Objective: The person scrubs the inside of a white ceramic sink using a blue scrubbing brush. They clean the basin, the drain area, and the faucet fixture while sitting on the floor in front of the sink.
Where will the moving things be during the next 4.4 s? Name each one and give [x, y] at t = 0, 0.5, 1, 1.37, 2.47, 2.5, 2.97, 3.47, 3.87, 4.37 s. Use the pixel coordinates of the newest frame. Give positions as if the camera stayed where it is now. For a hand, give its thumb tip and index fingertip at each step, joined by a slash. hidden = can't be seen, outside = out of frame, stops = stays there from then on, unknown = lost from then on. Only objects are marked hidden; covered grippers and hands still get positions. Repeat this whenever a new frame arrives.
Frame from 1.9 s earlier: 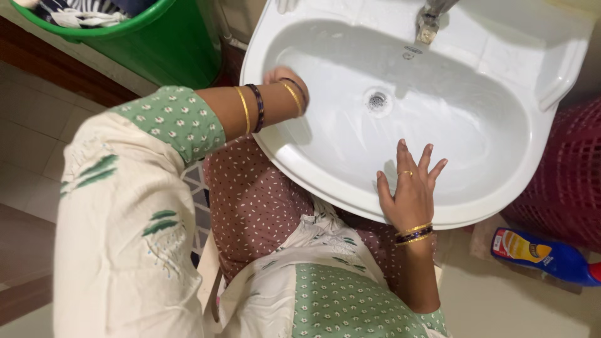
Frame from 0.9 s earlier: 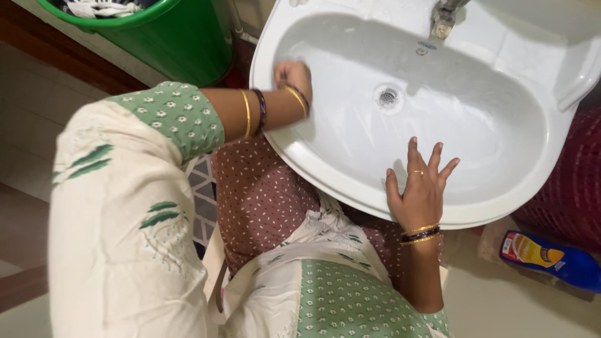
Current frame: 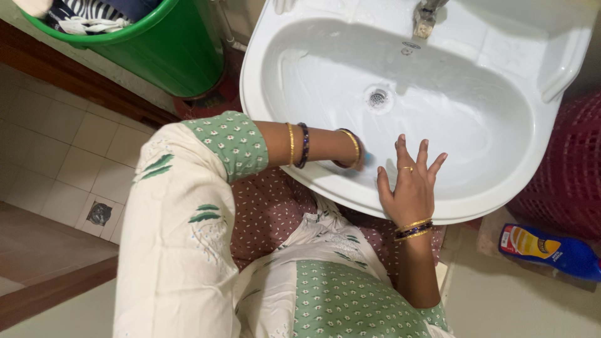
blue scrubbing brush: [366, 158] [341, 80] [343, 92] [377, 126] [326, 73] [325, 65] [383, 137] [410, 142] [370, 100] [413, 127]
left hand: [330, 154]/[334, 151] [325, 95]/[326, 93] [337, 102]/[329, 100] [363, 141]/[365, 136] [312, 107]/[315, 102] [308, 102]/[312, 95] [365, 145]/[365, 144] [402, 150]/[394, 150] [366, 113]/[359, 116] [404, 144]/[398, 145]
right hand: [381, 168]/[404, 136] [382, 171]/[404, 141] [392, 167]/[418, 138] [394, 166]/[425, 137] [400, 167]/[435, 140] [400, 168]/[435, 140] [412, 170]/[438, 143] [451, 170]/[474, 152] [457, 168]/[485, 153] [457, 168]/[484, 153]

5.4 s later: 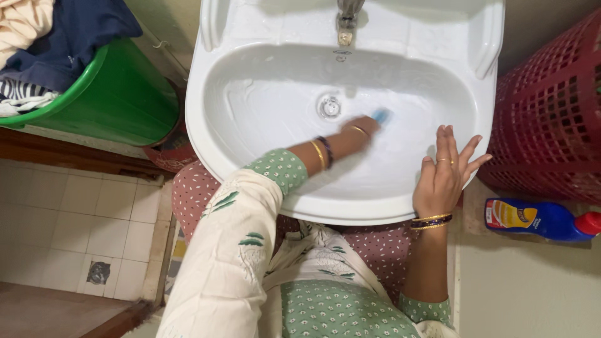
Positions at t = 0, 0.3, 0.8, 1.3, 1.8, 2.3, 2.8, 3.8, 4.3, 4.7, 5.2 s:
blue scrubbing brush: [380, 117] [368, 131] [323, 100] [330, 98] [322, 158] [282, 121] [271, 107] [272, 59] [274, 54] [282, 58] [296, 60]
left hand: [373, 128]/[369, 128] [364, 147]/[359, 147] [321, 121]/[318, 123] [333, 126]/[325, 133] [234, 110]/[230, 102] [222, 111]/[209, 87] [168, 103]/[144, 69] [172, 109]/[179, 68] [199, 109]/[185, 71] [216, 115]/[201, 78] [233, 117]/[213, 86]
right hand: [427, 158]/[442, 128] [429, 157]/[443, 129] [409, 150]/[417, 129] [323, 111]/[332, 126] [330, 155]/[339, 156] [297, 129]/[296, 131] [278, 113]/[286, 118] [276, 68]/[295, 65] [281, 64]/[299, 60] [288, 70]/[306, 68] [304, 76]/[322, 72]

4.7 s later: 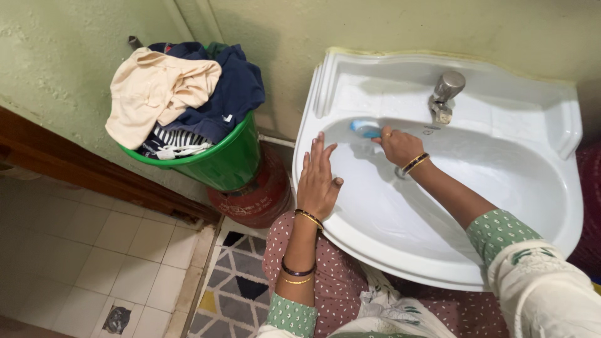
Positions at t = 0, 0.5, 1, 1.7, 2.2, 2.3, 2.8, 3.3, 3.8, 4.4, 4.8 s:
blue scrubbing brush: [368, 131] [379, 133] [396, 152] [415, 143] [424, 153] [429, 138] [453, 138] [477, 161] [483, 152] [346, 147] [447, 155]
left hand: [341, 176]/[332, 145] [355, 179]/[333, 151] [352, 181]/[333, 156] [387, 209]/[372, 169] [396, 212]/[378, 170] [396, 211]/[375, 170] [393, 206]/[369, 169] [394, 212]/[372, 173] [394, 212]/[372, 174] [391, 198]/[362, 162] [392, 198]/[362, 161]
right hand: [374, 141]/[388, 140] [386, 146]/[401, 145] [401, 154]/[416, 153] [420, 155]/[435, 154] [430, 157]/[442, 156] [438, 150]/[451, 151] [463, 152]/[477, 150] [492, 162]/[497, 163] [493, 164]/[504, 165] [362, 148]/[366, 147] [465, 161]/[465, 162]

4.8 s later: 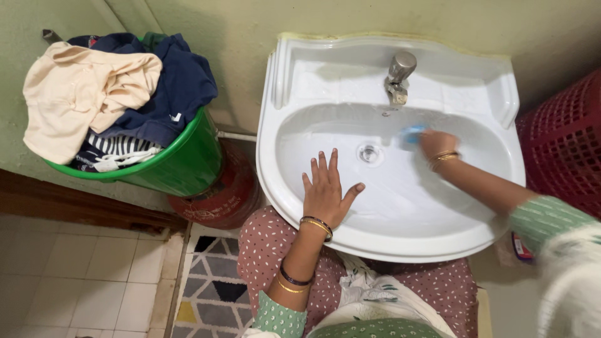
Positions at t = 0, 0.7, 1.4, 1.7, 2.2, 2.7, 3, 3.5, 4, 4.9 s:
blue scrubbing brush: [411, 135] [323, 122] [325, 123] [295, 148] [296, 148] [295, 159] [298, 165] [308, 180] [319, 190] [352, 215]
left hand: [363, 185]/[331, 150] [346, 184]/[336, 179] [339, 177]/[332, 172] [279, 172]/[280, 164] [267, 174]/[270, 158] [261, 180]/[266, 162] [262, 180]/[268, 162] [264, 179]/[270, 161] [264, 178]/[270, 161] [288, 167]/[286, 154]
right hand: [428, 139]/[429, 140] [334, 129]/[344, 126] [332, 131]/[346, 127] [303, 150]/[310, 157] [305, 152]/[318, 167] [304, 164]/[320, 184] [305, 172]/[322, 190] [314, 187]/[332, 200] [330, 193]/[352, 205] [365, 215]/[389, 221]

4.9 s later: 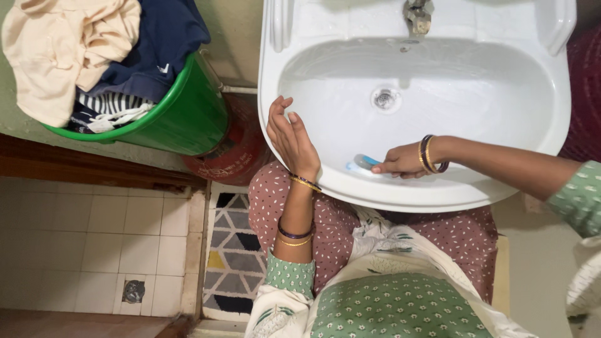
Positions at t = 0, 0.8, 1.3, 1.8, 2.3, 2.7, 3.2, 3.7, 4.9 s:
blue scrubbing brush: [366, 164] [423, 146] [421, 165] [418, 169] [442, 165] [491, 109] [476, 88] [464, 93] [443, 84]
left hand: [292, 114]/[289, 101] [308, 110]/[293, 102] [386, 152]/[372, 132] [397, 157]/[375, 125] [399, 157]/[380, 126] [400, 157]/[381, 127] [399, 155]/[380, 126] [398, 156]/[378, 126] [376, 141]/[361, 121]
right hand: [380, 164]/[406, 169] [427, 148]/[451, 146] [433, 161]/[465, 159] [437, 165]/[466, 165] [457, 159]/[490, 155] [503, 128]/[517, 124] [487, 110]/[494, 108] [470, 116]/[480, 113] [440, 94]/[452, 99]

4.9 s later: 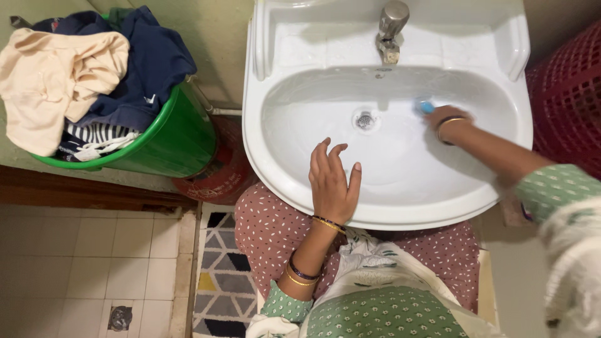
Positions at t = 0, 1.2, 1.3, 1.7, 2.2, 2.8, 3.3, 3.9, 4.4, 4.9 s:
blue scrubbing brush: [425, 107] [342, 89] [335, 99] [329, 101] [309, 75] [304, 58] [316, 37] [293, 61] [379, 69] [432, 64]
left hand: [358, 166]/[343, 147] [362, 169]/[347, 151] [361, 169]/[347, 151] [361, 170]/[346, 151] [363, 171]/[347, 153] [365, 173]/[349, 154] [363, 173]/[348, 155] [365, 174]/[348, 158] stops
right hand: [423, 117]/[434, 122] [350, 100]/[364, 96] [343, 104]/[357, 101] [334, 105]/[347, 101] [314, 83]/[334, 79] [315, 54]/[327, 52] [331, 35]/[330, 36] [307, 74]/[307, 73] [383, 90]/[389, 76] [436, 77]/[443, 75]

